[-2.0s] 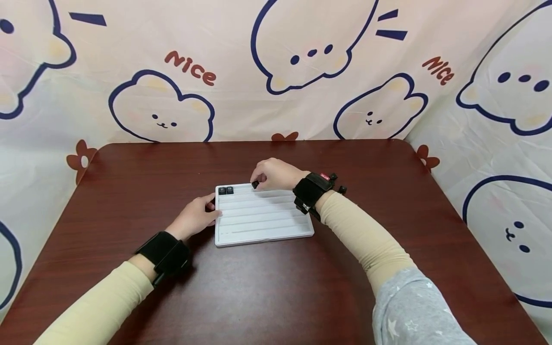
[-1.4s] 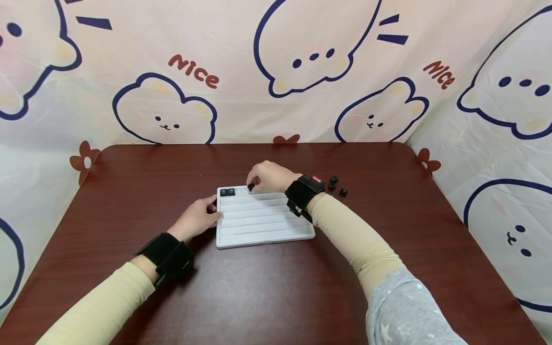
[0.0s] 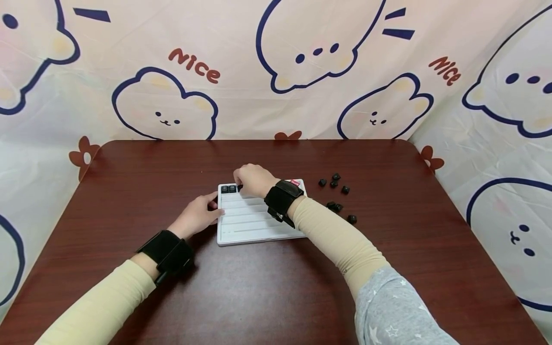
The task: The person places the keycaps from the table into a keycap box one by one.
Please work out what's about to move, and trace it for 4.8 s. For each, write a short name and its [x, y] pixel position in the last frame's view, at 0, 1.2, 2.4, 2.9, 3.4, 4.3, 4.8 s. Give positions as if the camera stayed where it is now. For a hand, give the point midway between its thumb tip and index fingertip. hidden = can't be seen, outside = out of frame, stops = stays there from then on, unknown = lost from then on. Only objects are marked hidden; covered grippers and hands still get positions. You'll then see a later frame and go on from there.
right hand: [250, 189] [251, 189] [269, 180] [303, 173] [345, 179] [355, 193] [355, 193]

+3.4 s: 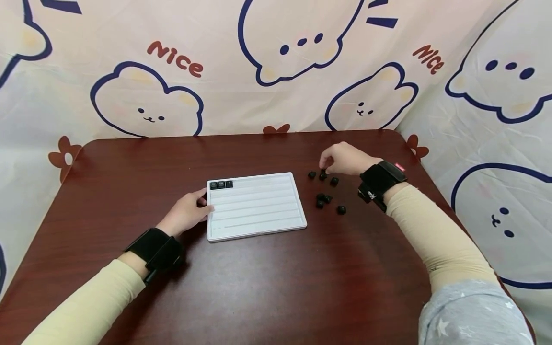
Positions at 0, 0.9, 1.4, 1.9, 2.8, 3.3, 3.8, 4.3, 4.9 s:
small black keycap: [334, 181] [335, 181] [336, 182] [336, 182] [320, 184] [311, 183] [304, 181] [294, 180] [283, 180]
right hand: [333, 171] [343, 184] [343, 185] [342, 184] [327, 187] [317, 185] [312, 185] [301, 183] [292, 182]

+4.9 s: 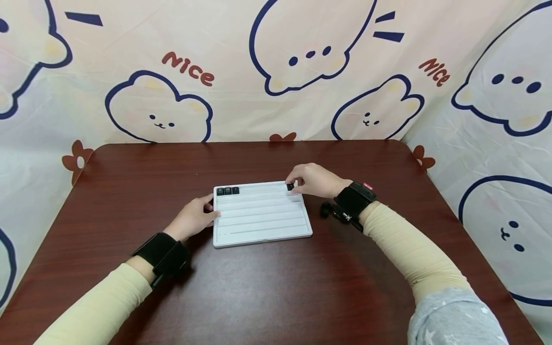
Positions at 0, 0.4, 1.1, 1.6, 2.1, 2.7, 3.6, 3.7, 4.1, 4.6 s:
small black keycap: [290, 187] [285, 187] [271, 183] [262, 183] [252, 185] [247, 186] [243, 189] stops
right hand: [298, 189] [292, 189] [278, 186] [270, 186] [261, 188] [255, 189] [252, 192] stops

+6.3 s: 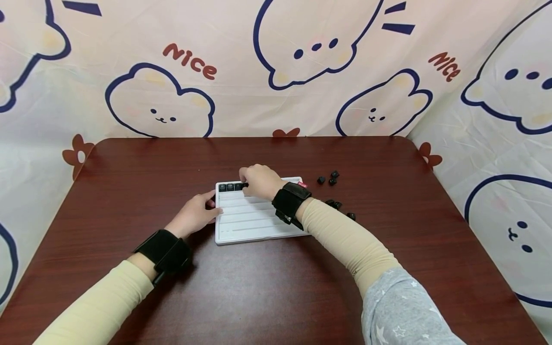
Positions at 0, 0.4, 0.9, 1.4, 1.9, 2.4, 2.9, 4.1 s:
right hand: [253, 187] [255, 187] [258, 186] [283, 181] [315, 181] [340, 181] [342, 182] [338, 185]

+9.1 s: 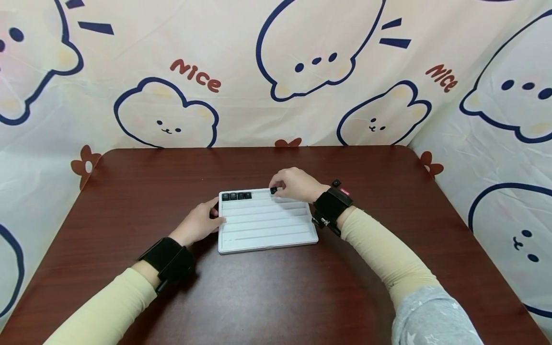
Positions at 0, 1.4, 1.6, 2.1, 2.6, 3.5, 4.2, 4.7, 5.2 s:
small black keycap: [273, 190] [259, 192] stops
right hand: [282, 193] [267, 195] [266, 195] [264, 197] [263, 197] [264, 196] [275, 192] [300, 178] [332, 174]

